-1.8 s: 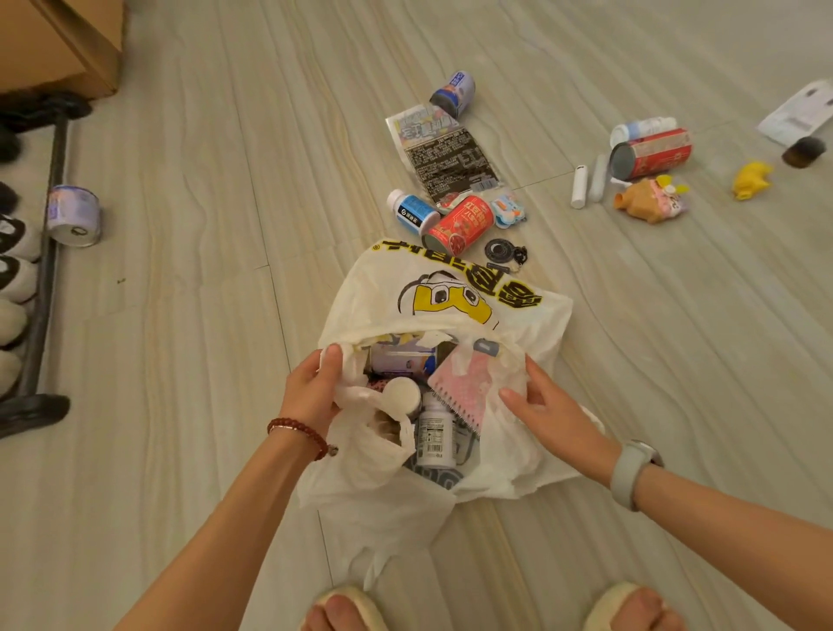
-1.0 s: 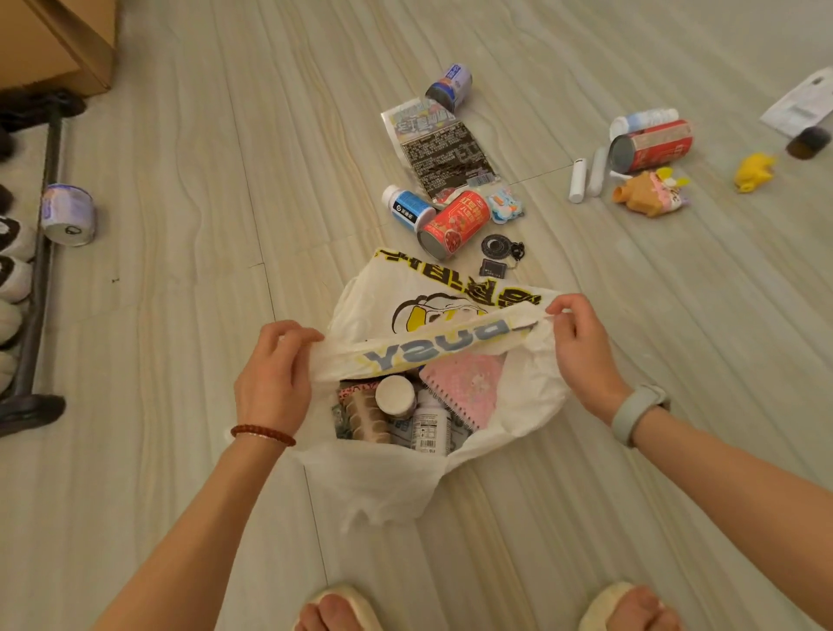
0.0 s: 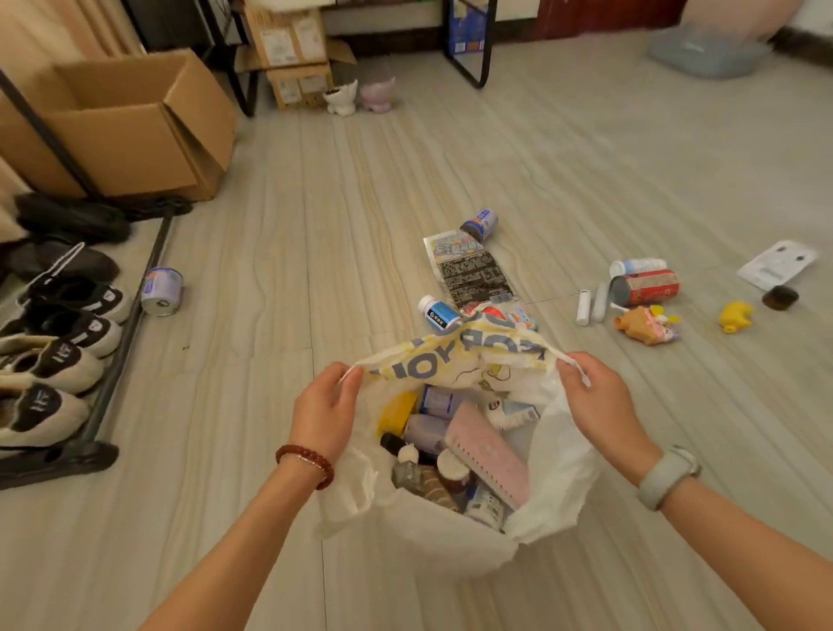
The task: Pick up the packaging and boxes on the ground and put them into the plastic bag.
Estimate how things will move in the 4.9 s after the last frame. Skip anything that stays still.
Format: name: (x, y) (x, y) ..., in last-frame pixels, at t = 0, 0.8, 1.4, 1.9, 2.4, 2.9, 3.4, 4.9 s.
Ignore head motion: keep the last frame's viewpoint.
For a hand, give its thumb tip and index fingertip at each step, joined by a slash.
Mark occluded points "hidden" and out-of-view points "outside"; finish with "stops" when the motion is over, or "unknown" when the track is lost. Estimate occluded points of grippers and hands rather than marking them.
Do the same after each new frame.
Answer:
white printed plastic bag: (458, 442) (400, 432) (398, 510) (367, 501) stops
red food can: (476, 330) (476, 330) (476, 330) (481, 326) (482, 338) (407, 348) (333, 455) (362, 448)
black keychain with disc and block: (513, 360) (513, 360) (513, 360) (507, 362) (521, 363) (485, 324) (403, 458) hidden
left hand: (355, 361)/(362, 386) (269, 333)/(270, 364) (333, 355)/(321, 342) (476, 334)/(462, 305) (488, 351)/(470, 318) (426, 367)/(396, 326) (342, 475)/(318, 426) (473, 320)/(448, 299)
right hand: (561, 356)/(548, 361) (442, 299)/(440, 294) (441, 400)/(436, 389) (496, 378)/(509, 341) (524, 373)/(523, 355) (467, 317)/(474, 295) (387, 425)/(385, 417) (511, 333)/(521, 314)

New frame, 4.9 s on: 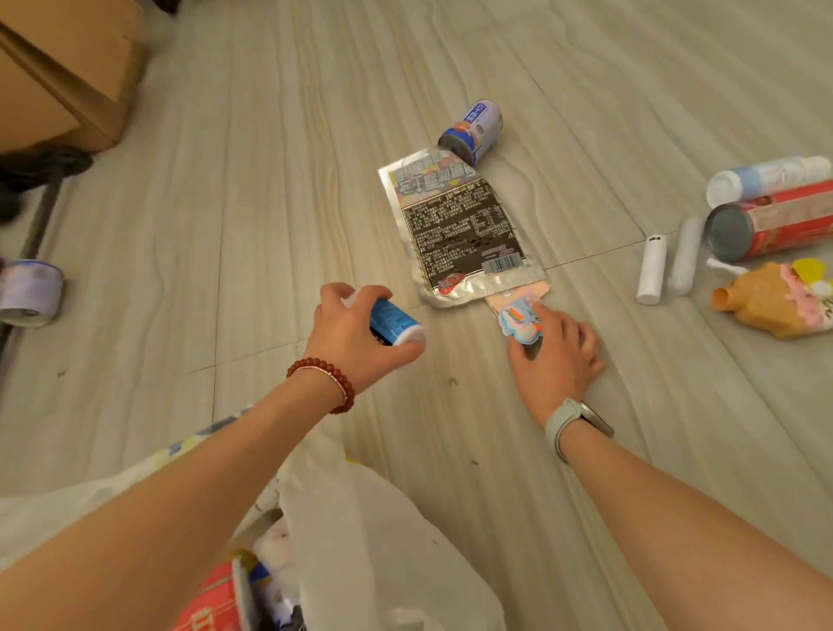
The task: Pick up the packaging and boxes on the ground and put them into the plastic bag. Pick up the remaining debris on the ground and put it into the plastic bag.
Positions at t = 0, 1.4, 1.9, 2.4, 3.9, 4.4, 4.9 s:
white printed plastic bag: (325, 546) (325, 546) (325, 546) (325, 546) (325, 546) (277, 612) (234, 548)
blue-labelled pill bottle: (388, 320) outside stops
small blue cartoon packet: (521, 321) outside stops
orange ice-cream-shaped toy: (778, 298) (778, 298) (761, 294) (712, 327) (207, 578) (324, 550) (324, 550)
short white tube: (652, 269) (652, 269) (652, 269) (654, 249) hidden hidden hidden
translucent plastic tube: (685, 255) (685, 255) (685, 255) (678, 247) hidden hidden (256, 529)
left hand: (428, 338)/(392, 292) (403, 419)/(397, 357) (624, 323)/(599, 293) (682, 274)/(640, 241) outside/(174, 571) (215, 558)/(214, 507) (512, 404)/(451, 342)
right hand: (515, 335)/(534, 298) (574, 393)/(561, 350) (762, 311)/(788, 249) (733, 345)/(753, 304) (228, 601)/(192, 557) (366, 545)/(339, 511) (533, 317)/(524, 287)

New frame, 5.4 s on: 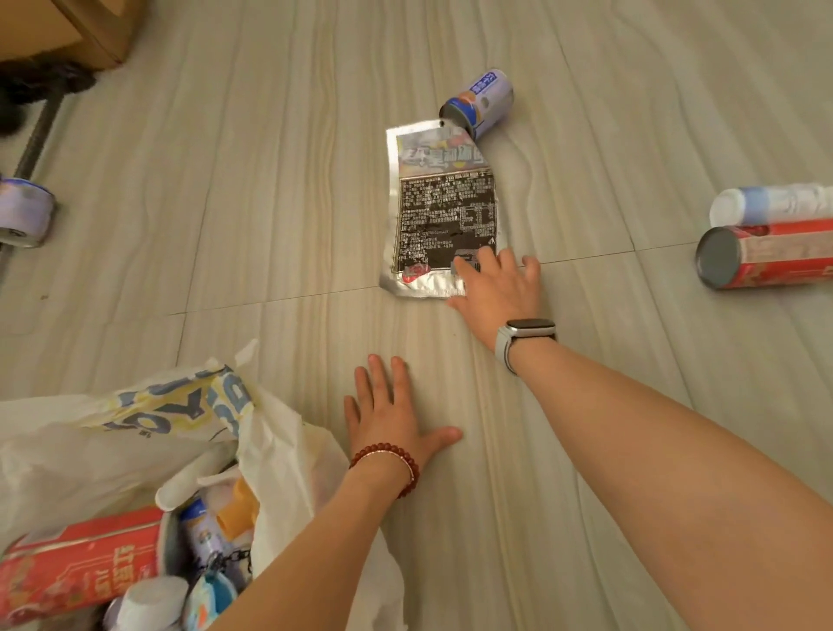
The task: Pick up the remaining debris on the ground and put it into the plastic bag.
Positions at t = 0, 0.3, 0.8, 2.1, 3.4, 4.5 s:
silver and black foil packet: (442, 211) (463, 247) (579, 437) (570, 450) (93, 470) (113, 514)
flat peach card pack: (483, 292) (483, 292) (483, 292) (460, 287) outside outside
left hand: (458, 420)/(392, 349) (457, 421)/(391, 349) (453, 423)/(394, 349) (439, 290)/(428, 284) outside outside
right hand: (451, 291)/(459, 260) (503, 334)/(496, 328) (527, 378)/(536, 328) (524, 396)/(540, 354) outside/(12, 402) (152, 503)/(116, 464)

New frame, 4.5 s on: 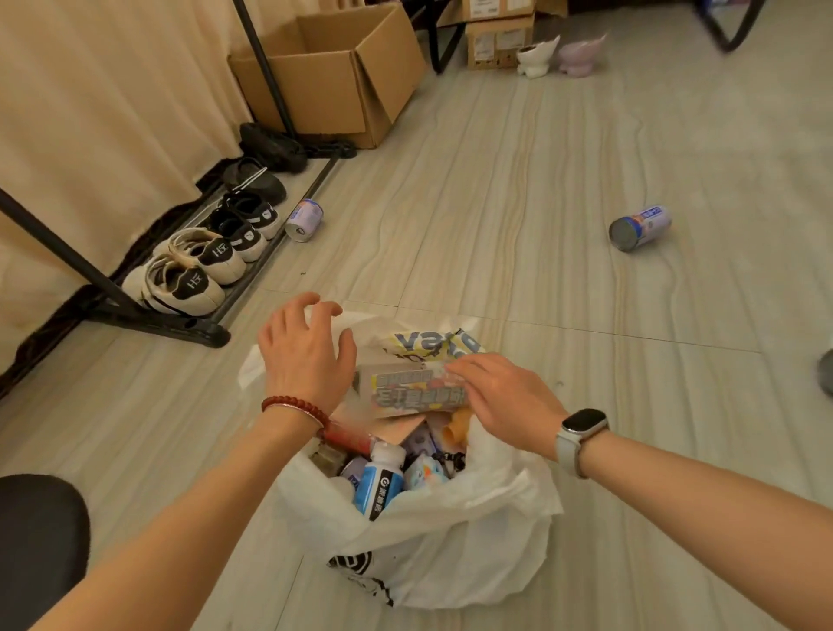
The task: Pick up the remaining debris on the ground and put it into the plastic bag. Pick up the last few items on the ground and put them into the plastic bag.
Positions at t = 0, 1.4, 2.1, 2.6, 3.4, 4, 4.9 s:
white printed plastic bag: (410, 481) (410, 481) (410, 481) (410, 481) (410, 467) (416, 461) (435, 455)
silver and black foil packet: (414, 388) hidden hidden hidden (402, 403) stops
red food can: (827, 373) outside (721, 403) (436, 391) (445, 428) (515, 503) (515, 503)
yellow toy duck: hidden outside outside (536, 383) (476, 465) hidden hidden
left hand: (344, 330)/(333, 315) outside (731, 431)/(702, 364) (437, 432)/(411, 362) (433, 479)/(413, 410) (468, 542)/(458, 525) (711, 441)/(701, 410)
right hand: (465, 378)/(443, 354) outside outside (526, 391)/(523, 357) (512, 512)/(521, 508) (528, 512)/(528, 508) (825, 492)/(803, 467)

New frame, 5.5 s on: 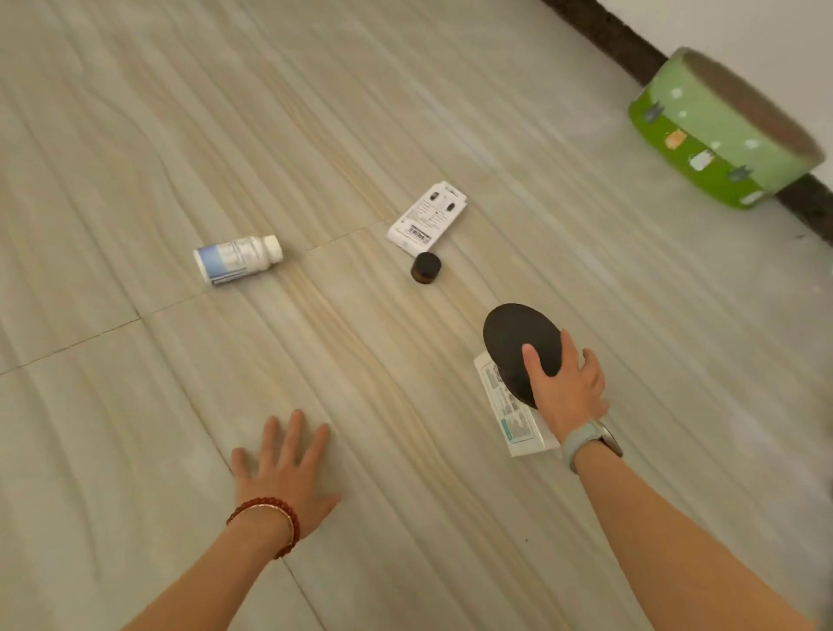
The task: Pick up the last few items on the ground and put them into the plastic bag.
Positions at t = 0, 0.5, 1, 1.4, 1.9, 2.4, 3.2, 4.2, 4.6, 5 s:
black round disc stand: (523, 349) (397, 395) outside outside hidden outside hidden hidden hidden hidden
white and teal box: (515, 410) (427, 491) outside outside outside outside hidden outside outside outside
left hand: (343, 480)/(325, 415) (308, 421)/(317, 424) (15, 580)/outside outside unknown
right hand: (525, 347)/(562, 332) (404, 406)/(443, 370) (32, 578)/(101, 461) outside unknown

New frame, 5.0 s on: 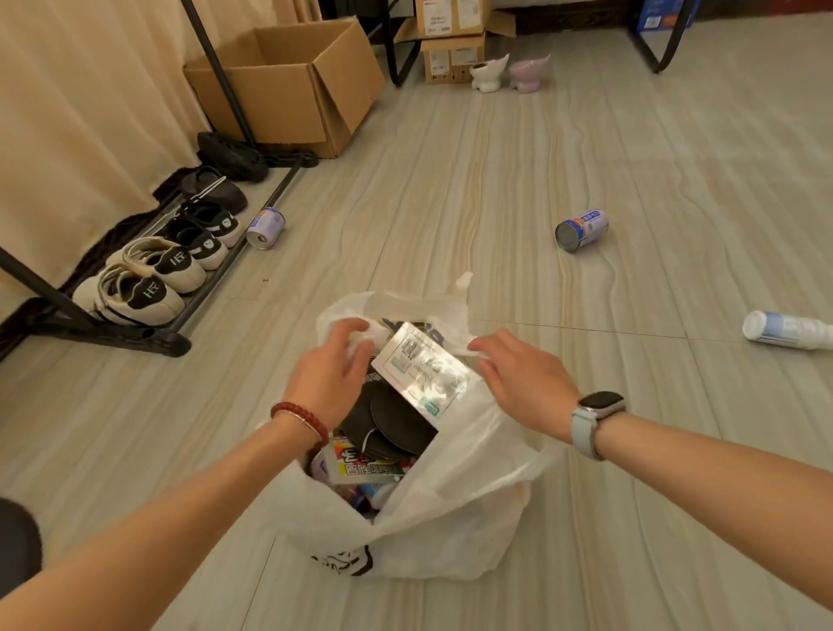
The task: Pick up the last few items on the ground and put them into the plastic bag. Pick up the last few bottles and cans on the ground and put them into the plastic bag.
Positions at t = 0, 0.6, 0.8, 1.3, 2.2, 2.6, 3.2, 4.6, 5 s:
white printed plastic bag: (410, 449) (421, 409) stops
slim white barcode box: outside outside outside outside outside outside outside outside (549, 262)
small dark jar with black lid: outside outside outside outside outside outside outside outside (545, 394)
left hand: (367, 336)/(367, 324) (450, 314)/(440, 304) (466, 300)/(450, 287) unknown
right hand: (478, 350)/(467, 334) (513, 345)/(503, 330) (573, 318)/(561, 316) unknown

